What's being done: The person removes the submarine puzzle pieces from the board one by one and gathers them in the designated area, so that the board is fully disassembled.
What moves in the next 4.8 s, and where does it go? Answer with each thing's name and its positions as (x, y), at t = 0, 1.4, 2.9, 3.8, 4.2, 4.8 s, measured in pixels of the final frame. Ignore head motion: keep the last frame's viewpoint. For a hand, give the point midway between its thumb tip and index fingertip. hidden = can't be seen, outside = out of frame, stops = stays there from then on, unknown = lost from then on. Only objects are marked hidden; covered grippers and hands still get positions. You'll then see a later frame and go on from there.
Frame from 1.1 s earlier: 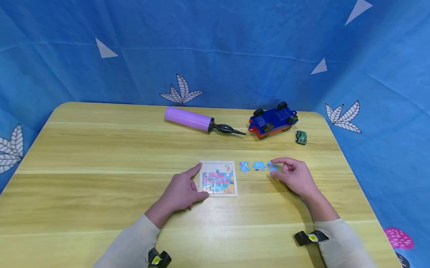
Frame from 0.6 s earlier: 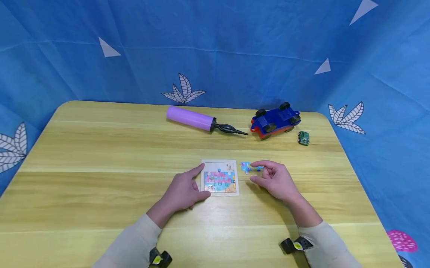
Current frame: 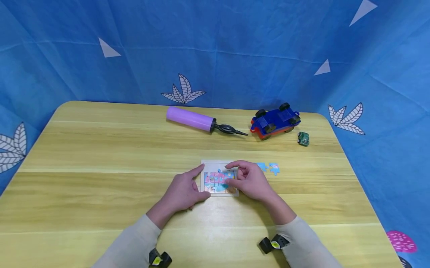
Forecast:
pink and blue puzzle edge piece: (210, 177) (210, 177) (211, 177) (210, 180) (214, 180) (234, 181)
right hand: (227, 174) (214, 179) (214, 179) (213, 181) (217, 181) (236, 181)

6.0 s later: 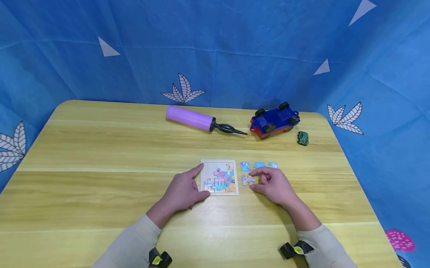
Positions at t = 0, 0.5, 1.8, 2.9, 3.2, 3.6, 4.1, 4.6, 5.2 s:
right hand: (250, 180) (250, 180) (221, 177) (220, 178) (220, 178) (219, 179) (221, 180) stops

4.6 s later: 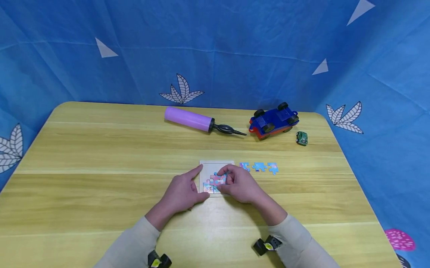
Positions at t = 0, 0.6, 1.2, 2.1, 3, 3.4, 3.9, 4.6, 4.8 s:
pink puzzle piece with tabs: (216, 180) (217, 183) (233, 186) (257, 184) (261, 182) stops
right hand: (219, 181) (221, 184) (237, 187) (260, 184) (264, 182) (265, 181) (252, 181) (231, 180) (227, 180)

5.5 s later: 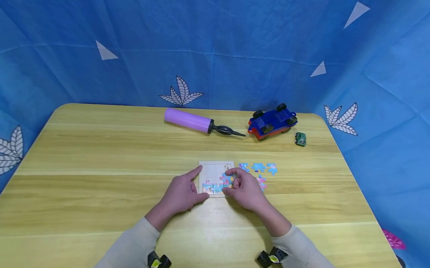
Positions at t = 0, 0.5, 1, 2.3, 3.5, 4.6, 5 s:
blue, pink and yellow puzzle piece: (227, 179) (227, 179) (227, 179) (227, 178) (226, 182) (233, 190) (247, 190)
right hand: (225, 182) (226, 182) (226, 182) (227, 181) (229, 182) (238, 191) (251, 190)

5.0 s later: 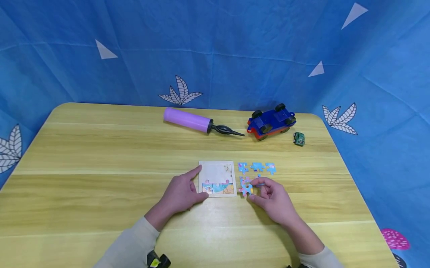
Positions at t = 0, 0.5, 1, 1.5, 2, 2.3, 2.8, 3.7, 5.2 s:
blue, pink and yellow puzzle piece: (246, 189) (262, 186) (272, 180) stops
right hand: (250, 189) (266, 187) (275, 181) (277, 181) (277, 181) (277, 180) (263, 181) (221, 180) (212, 185)

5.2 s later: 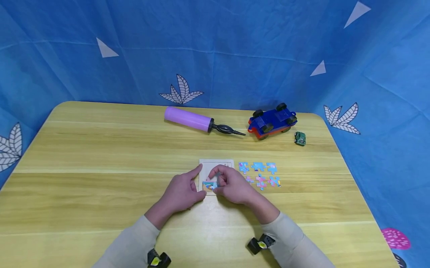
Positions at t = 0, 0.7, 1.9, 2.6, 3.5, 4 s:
blue and sandy puzzle corner piece: (209, 185) (207, 185) (219, 187) (238, 192) (247, 195) (247, 196)
right hand: (213, 184) (211, 186) (224, 187) (242, 193) (251, 196) (250, 195)

